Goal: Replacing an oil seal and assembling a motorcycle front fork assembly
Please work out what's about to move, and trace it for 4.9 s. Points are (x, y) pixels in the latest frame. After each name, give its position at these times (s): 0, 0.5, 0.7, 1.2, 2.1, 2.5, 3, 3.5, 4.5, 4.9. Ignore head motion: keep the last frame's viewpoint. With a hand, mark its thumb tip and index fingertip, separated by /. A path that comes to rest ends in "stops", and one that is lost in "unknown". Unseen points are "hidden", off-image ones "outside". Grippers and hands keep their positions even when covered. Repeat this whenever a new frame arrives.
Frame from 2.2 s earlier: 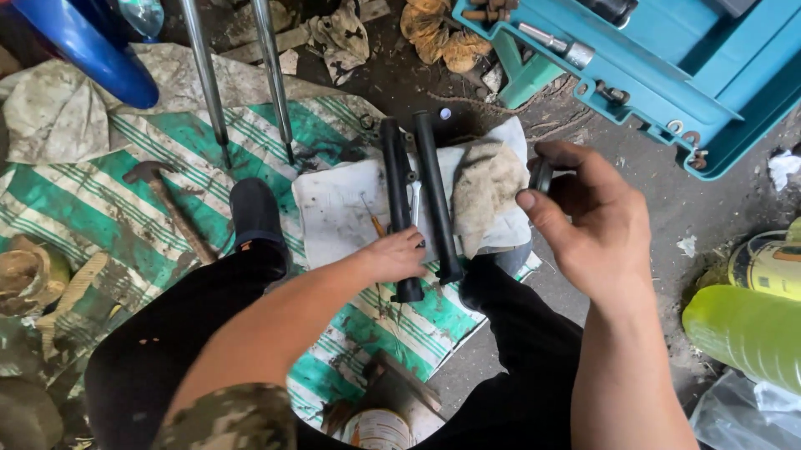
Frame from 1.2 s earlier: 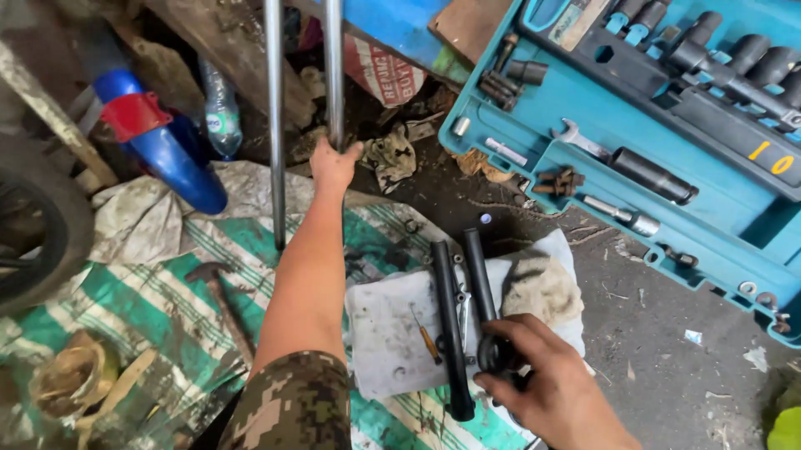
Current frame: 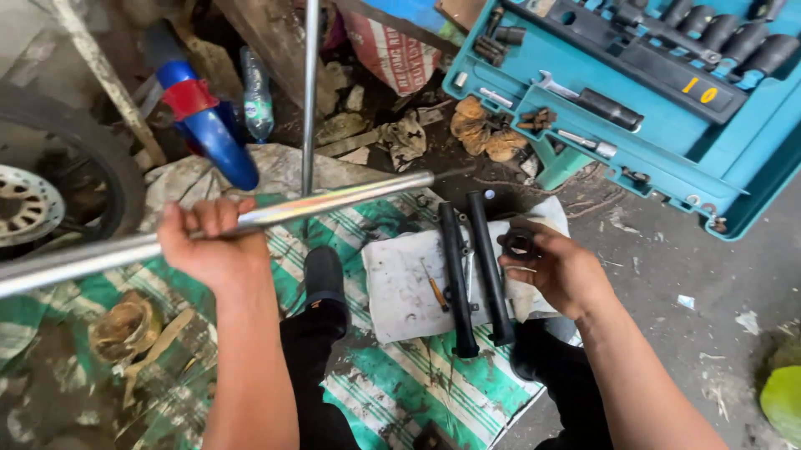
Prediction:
chrome fork inner tube: (188, 234) (279, 217) (289, 210) (291, 207) (291, 195) (291, 194) (270, 193) (274, 190) (205, 111) (175, 64)
black rubber seal ring: (518, 245) (568, 187) (567, 181) (551, 173) (505, 179) (502, 179) (499, 187) (481, 190) (452, 218) (440, 229)
left hand: (160, 198)/(188, 230) (221, 207)/(228, 229) (225, 205)/(234, 226) (231, 203)/(236, 223) (256, 196)/(260, 216) (261, 197)/(266, 216) (259, 196)/(264, 217) (277, 200)/(283, 219) (332, 197)/(345, 219) (356, 202)/(364, 224)
right hand: (535, 237)/(515, 220) (585, 203)/(577, 171) (588, 197)/(574, 163) (561, 192)/(560, 153) (511, 200)/(513, 159) (507, 199)/(509, 160) (504, 208)/(504, 167) (482, 212)/(482, 172) (453, 241)/(453, 199) (440, 254)/(442, 211)

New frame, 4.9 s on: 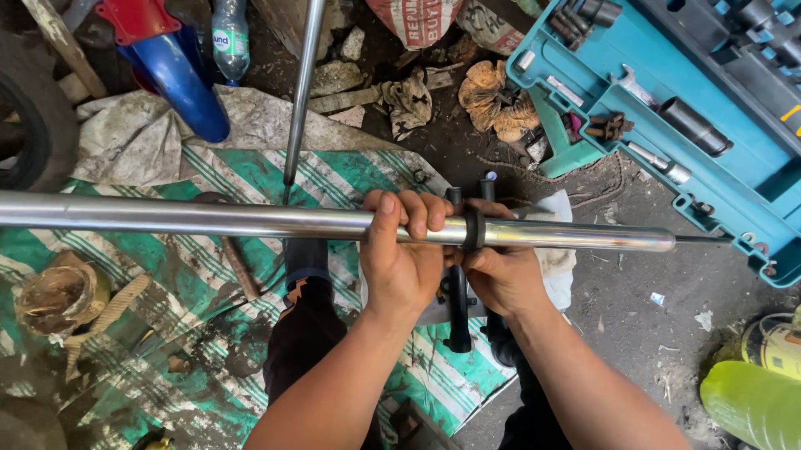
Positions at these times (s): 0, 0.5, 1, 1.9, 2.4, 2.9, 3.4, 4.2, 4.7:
chrome fork inner tube: (332, 224) (365, 228) (356, 235) (363, 251) (365, 255) (362, 230) (377, 218) (392, 230) (337, 223)
black rubber seal ring: (473, 230) (472, 238) (478, 242) (480, 252) (483, 255) (490, 239) (502, 223) (505, 239) (507, 235)
left hand: (383, 196)/(391, 224) (375, 202)/(384, 231) (381, 209)/(388, 238) (384, 231)/(386, 260) (388, 237)/(390, 266) (395, 213)/(402, 240) (421, 199)/(422, 223) (273, 206)/(334, 217) (301, 210)/(327, 228)
right hand: (473, 262)/(476, 206) (470, 280)/(479, 217) (499, 275)/(482, 213) (507, 278)/(486, 230) (500, 288)/(488, 225) (488, 277)/(491, 213) (511, 251)/(499, 200) (503, 267)/(510, 216) (507, 270)/(505, 209)

